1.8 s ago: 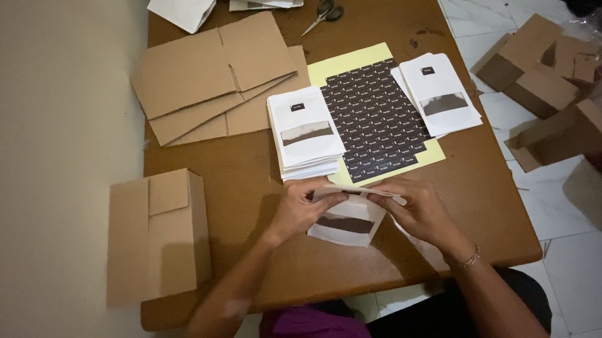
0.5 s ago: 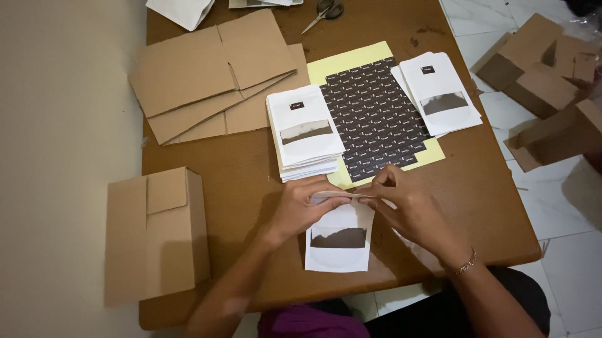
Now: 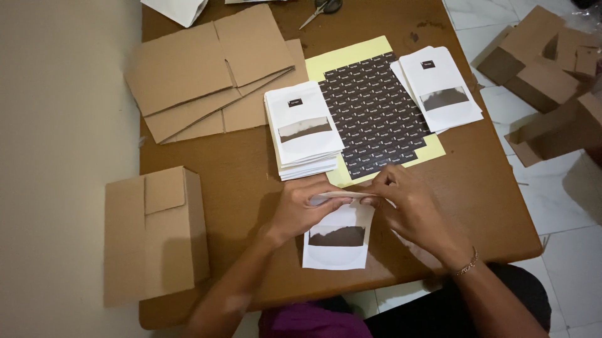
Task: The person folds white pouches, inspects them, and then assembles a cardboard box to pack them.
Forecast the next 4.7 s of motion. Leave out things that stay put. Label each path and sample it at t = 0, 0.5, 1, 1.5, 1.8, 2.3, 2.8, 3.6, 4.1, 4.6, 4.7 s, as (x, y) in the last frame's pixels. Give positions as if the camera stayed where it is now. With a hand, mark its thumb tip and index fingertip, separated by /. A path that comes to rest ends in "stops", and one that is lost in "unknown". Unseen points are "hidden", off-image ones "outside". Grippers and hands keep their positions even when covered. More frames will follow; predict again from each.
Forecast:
white window pouch with black label: (339, 227) (343, 228) (342, 230) (343, 227) (348, 224) (356, 217) (360, 214) (357, 225) (355, 214) (357, 207) (356, 206)
left hand: (350, 196)/(350, 194) (350, 199)/(353, 195) (352, 203)/(351, 201) (350, 198)/(349, 197) (351, 197)/(349, 196) (341, 191)/(340, 190) (338, 187)/(335, 184) (347, 199)/(344, 193) (337, 192)/(336, 194) (326, 185)/(322, 187) (325, 184)/(322, 186)
right hand: (366, 199)/(360, 197) (364, 199)/(359, 195) (360, 205)/(360, 199) (361, 202)/(358, 193) (365, 199)/(364, 193) (376, 193)/(379, 188) (381, 190)/(389, 185) (367, 207)/(366, 197) (375, 200)/(374, 190) (390, 190)/(391, 185) (391, 190)/(392, 184)

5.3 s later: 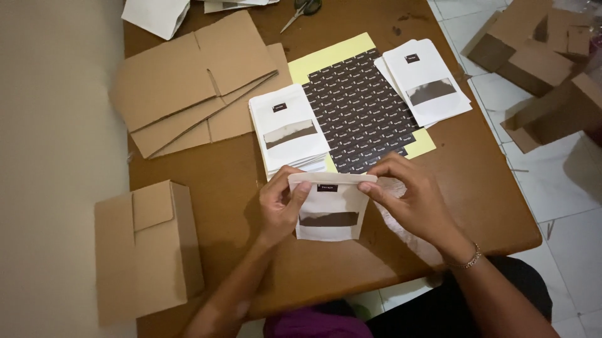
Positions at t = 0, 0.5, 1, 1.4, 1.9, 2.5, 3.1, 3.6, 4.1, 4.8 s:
white window pouch with black label: (330, 207) (332, 203) (322, 185) (329, 181) (333, 170) (343, 151) (321, 134) (373, 147) (372, 167) (356, 173)
left hand: (306, 181)/(310, 183) (311, 188)/(313, 182) (329, 191)/(320, 183) (333, 195)/(326, 177) (333, 194)/(327, 181) (339, 191)/(329, 188) (309, 177)/(309, 197) (319, 183)/(324, 176) (333, 191)/(330, 174) (337, 193)/(329, 204)
right hand: (363, 187)/(365, 180) (362, 189)/(364, 184) (345, 200)/(344, 180) (342, 200)/(345, 181) (348, 204)/(350, 191) (345, 195)/(350, 183) (342, 195)/(346, 174) (437, 131)/(434, 151) (417, 142)/(418, 135) (405, 152)/(420, 114)

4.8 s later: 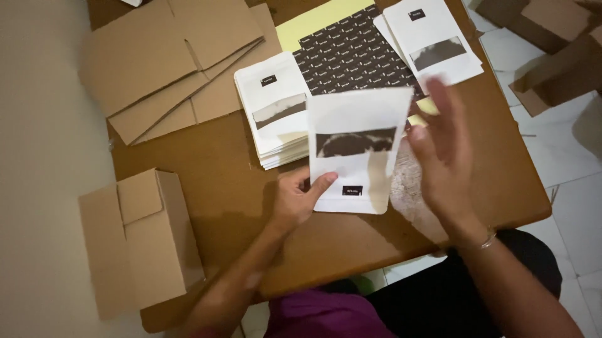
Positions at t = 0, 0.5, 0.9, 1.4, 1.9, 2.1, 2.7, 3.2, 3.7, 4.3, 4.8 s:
white window pouch with black label: (356, 153) (360, 153) (359, 164) (371, 175) (342, 144) (340, 138) (368, 154) (345, 120) (327, 128) (330, 127) (320, 127)
left hand: (336, 176)/(327, 188) (331, 179)/(309, 194) (328, 179)/(312, 198) (338, 186)/(326, 192) (324, 173)/(325, 171) (330, 177)/(329, 166) (318, 163)/(320, 154) (342, 187)/(318, 151) (343, 181)/(333, 165) (313, 170)/(307, 197) (313, 162)/(309, 182)
right hand: (411, 130)/(428, 84) (397, 172)/(436, 110) (393, 180)/(424, 130) (403, 184)/(427, 140) (391, 157)/(381, 142) (378, 157)/(372, 154) (417, 129)/(423, 112) (344, 167)/(347, 146) (346, 168)/(349, 162) (363, 162)/(362, 180) (339, 168)/(345, 170)

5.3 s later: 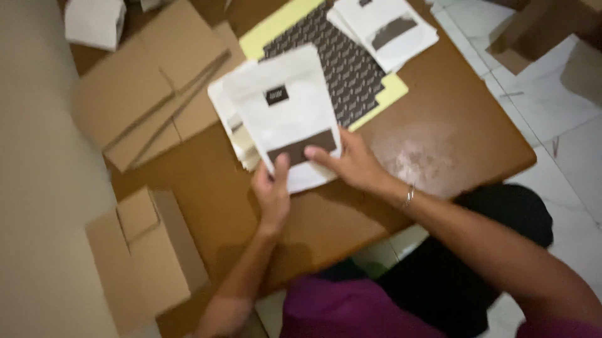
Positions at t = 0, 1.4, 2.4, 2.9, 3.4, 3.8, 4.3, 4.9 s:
white window pouch with black label: (288, 120) (301, 131) (285, 128) (327, 73) (263, 79) (235, 105) (236, 105) (243, 104)
left hand: (282, 157)/(289, 165) (295, 156)/(299, 172) (274, 158)/(281, 179) (281, 169)/(290, 137) (331, 192)/(329, 189) (330, 193)/(333, 189) (331, 191)/(336, 185) (328, 186)/(331, 179)
right hand: (304, 153)/(310, 149) (310, 153)/(320, 157) (331, 152)/(328, 165) (357, 109)/(356, 109) (304, 105)/(302, 98) (265, 111)/(278, 99) (269, 103)/(282, 95) (340, 96)/(345, 91)

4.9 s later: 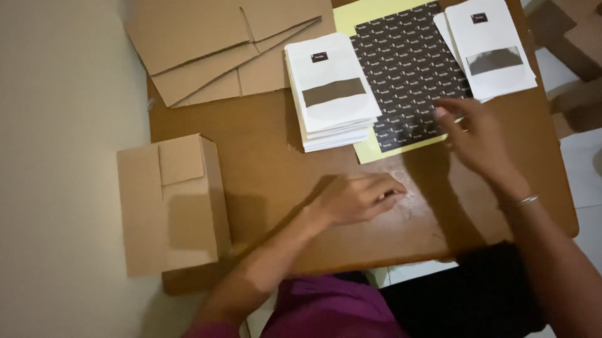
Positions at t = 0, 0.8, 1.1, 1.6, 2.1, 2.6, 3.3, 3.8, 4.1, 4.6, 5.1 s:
brown cardboard box: (224, 21) (224, 21) (235, 17) outside (353, 88) (536, 235) outside (596, 188) outside (548, 179) (539, 181)
left hand: (397, 197)/(400, 191) (261, 42)/(233, 8) (243, 43)/(227, 27) (207, 10)/(211, 6) unknown
right hand: (437, 110)/(437, 105) (489, 146)/(476, 120) (493, 141)/(478, 120) (503, 125)/(494, 103) (555, 124)/(542, 91) outside/(595, 160) outside (521, 305)/(517, 270) outside outside (502, 210)/(546, 166)

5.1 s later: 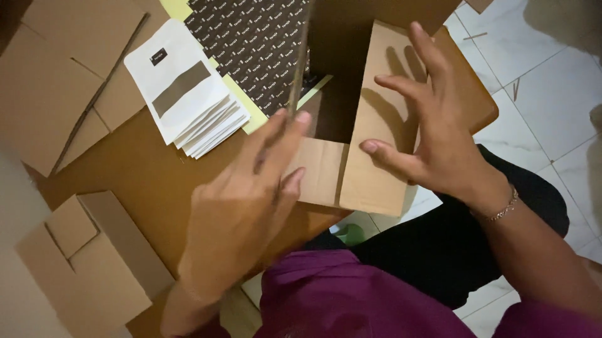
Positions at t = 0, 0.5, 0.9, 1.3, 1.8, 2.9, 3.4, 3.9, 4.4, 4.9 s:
brown cardboard box: (357, 108) (351, 117) (345, 119) (346, 124) (348, 107) (355, 114) (349, 115) (353, 117) (339, 116) (323, 117)
left hand: (303, 167)/(307, 122) (275, 200)/(298, 137) (315, 195)/(328, 131) (331, 184)/(347, 128) (315, 172)/(297, 173) (330, 151)/(331, 127) (343, 108)/(346, 50) (345, 103)/(342, 13) (337, 86)/(315, 28) (324, 87)/(299, 31)
right hand: (361, 145)/(375, 83) (312, 174)/(316, 134) (336, 222)/(330, 200) (323, 229)/(319, 209) (325, 180)/(333, 162) (361, 113)/(366, 73) (365, 94)/(363, 55) (359, 113)/(374, 62) (341, 103)/(373, 42) (305, 5)/outside

